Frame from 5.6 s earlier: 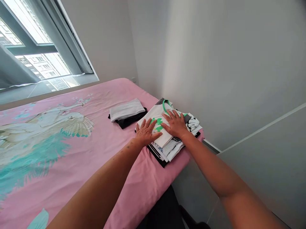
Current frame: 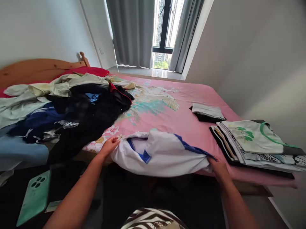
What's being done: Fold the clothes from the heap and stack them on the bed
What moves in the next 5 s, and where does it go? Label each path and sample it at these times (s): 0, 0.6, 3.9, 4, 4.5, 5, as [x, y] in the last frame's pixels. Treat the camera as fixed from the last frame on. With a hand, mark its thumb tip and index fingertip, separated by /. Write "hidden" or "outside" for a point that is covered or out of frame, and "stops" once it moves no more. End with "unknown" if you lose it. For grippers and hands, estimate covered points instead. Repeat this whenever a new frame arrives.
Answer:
white polo shirt with blue panels: [160, 156] [165, 160] [170, 167] [167, 173] [168, 173] [171, 170]
left hand: [121, 136]/[118, 138] [158, 148]/[157, 147] [149, 164]/[149, 158] [153, 167]/[150, 163] [157, 158]/[161, 159] [145, 153]/[146, 154]

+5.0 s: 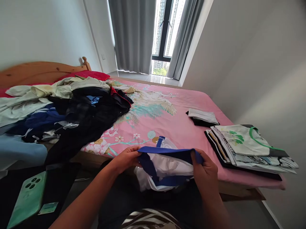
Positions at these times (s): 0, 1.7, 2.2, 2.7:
white polo shirt with blue panels: [166, 167] [144, 132] [144, 132] [148, 133]
left hand: [143, 152]/[144, 153] [101, 121]/[102, 123] [130, 152]/[134, 151] [137, 153]/[135, 152]
right hand: [190, 153]/[188, 153] [184, 150]/[182, 149] [191, 146]/[190, 148] [168, 170]/[164, 165]

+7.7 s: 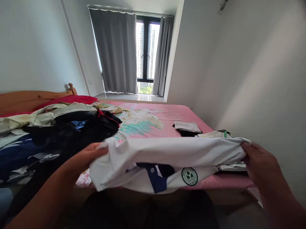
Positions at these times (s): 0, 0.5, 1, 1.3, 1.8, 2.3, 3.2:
white polo shirt with blue panels: hidden [152, 173] [138, 132] [142, 154] [142, 157] [151, 156] [163, 171]

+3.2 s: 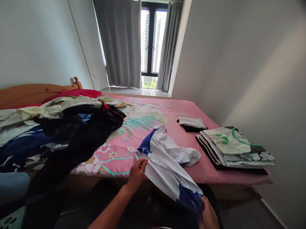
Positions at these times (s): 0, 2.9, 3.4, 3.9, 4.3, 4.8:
white polo shirt with blue panels: [166, 165] [146, 138] [147, 148] [150, 147] [151, 150] [151, 152]
right hand: [199, 196]/[198, 195] [132, 205]/[132, 172] [191, 162]/[193, 156] [195, 158]/[195, 162] [193, 163]/[192, 163] [195, 163]/[195, 164]

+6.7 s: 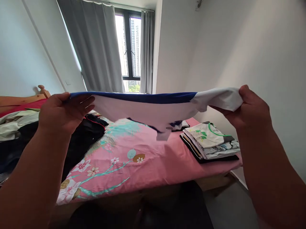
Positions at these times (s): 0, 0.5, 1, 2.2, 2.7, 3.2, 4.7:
white polo shirt with blue panels: [153, 111] [146, 149] [144, 152] [137, 163] [136, 162] [135, 161] [124, 154]
left hand: [70, 100]/[87, 96] [108, 173]/[107, 176] [109, 180]/[105, 186] [103, 193]/[106, 204] unknown
right hand: [234, 90]/[231, 95] [185, 169]/[185, 171] [186, 176]/[186, 180] [119, 134]/[120, 134] unknown

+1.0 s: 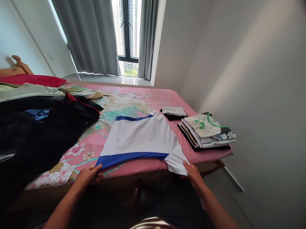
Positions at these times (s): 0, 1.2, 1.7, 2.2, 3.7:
white polo shirt with blue panels: [141, 139] [128, 147] [127, 145] [126, 143] [122, 136]
left hand: [105, 164]/[100, 170] [99, 176]/[102, 185] unknown
right hand: [182, 162]/[181, 165] [115, 120]/[116, 120] unknown

